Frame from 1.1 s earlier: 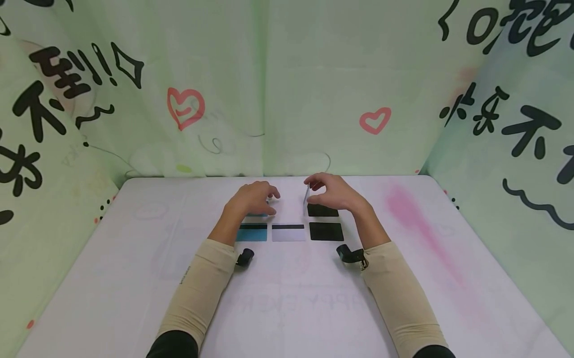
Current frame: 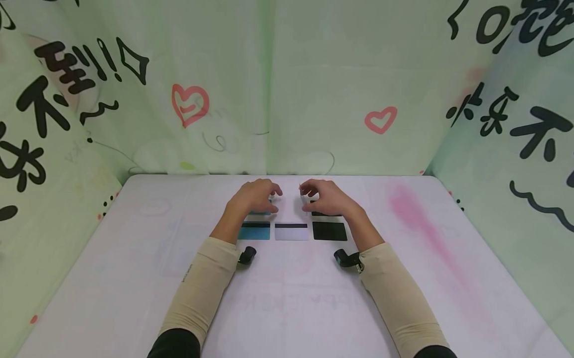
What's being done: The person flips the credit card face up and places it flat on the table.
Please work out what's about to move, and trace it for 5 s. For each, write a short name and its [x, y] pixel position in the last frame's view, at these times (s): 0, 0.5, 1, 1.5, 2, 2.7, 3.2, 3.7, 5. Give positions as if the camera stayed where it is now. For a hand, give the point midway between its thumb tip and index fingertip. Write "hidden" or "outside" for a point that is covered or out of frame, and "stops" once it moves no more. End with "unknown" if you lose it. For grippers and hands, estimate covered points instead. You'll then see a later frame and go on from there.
lavender credit card: [302, 198] [300, 197] [298, 199] [295, 201] [294, 203] [293, 204] stops

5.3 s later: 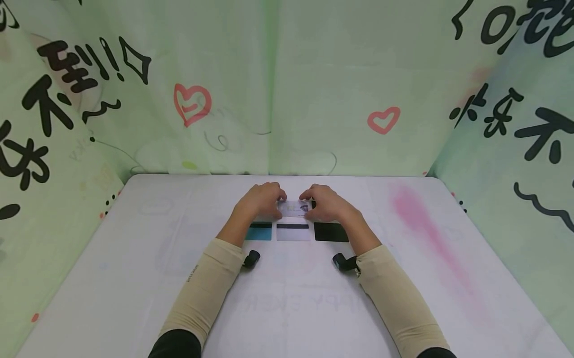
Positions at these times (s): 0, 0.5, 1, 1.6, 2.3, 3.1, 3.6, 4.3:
left hand: [292, 207] [293, 207] [299, 206] [317, 206] [325, 206] stops
right hand: [311, 207] [312, 206] [319, 204] [335, 204] [343, 206] stops

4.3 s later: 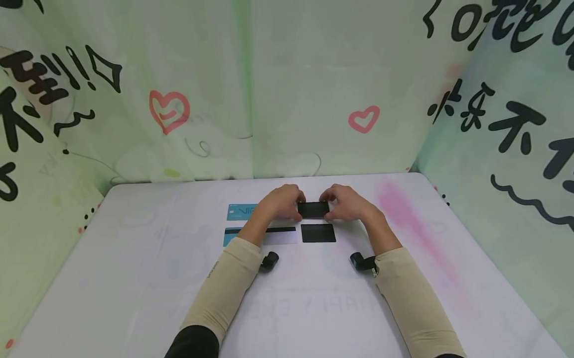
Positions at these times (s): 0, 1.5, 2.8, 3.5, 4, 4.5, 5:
black credit card: [313, 210] [316, 206] [328, 204] [331, 202] stops
right hand: [330, 208] [333, 204] [344, 199] [345, 194] [343, 191] stops

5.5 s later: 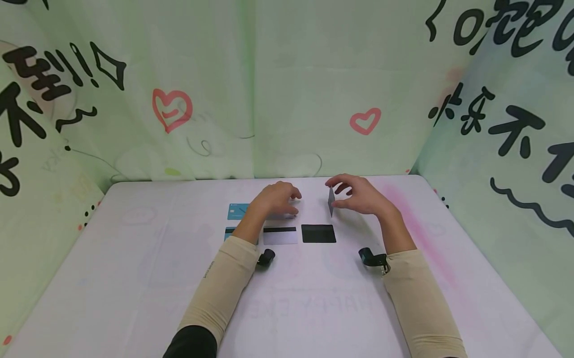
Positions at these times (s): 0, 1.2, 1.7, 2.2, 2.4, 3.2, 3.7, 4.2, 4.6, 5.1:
right hand: [336, 194] [335, 197] [334, 200] [333, 201] [333, 202] [331, 203] stops

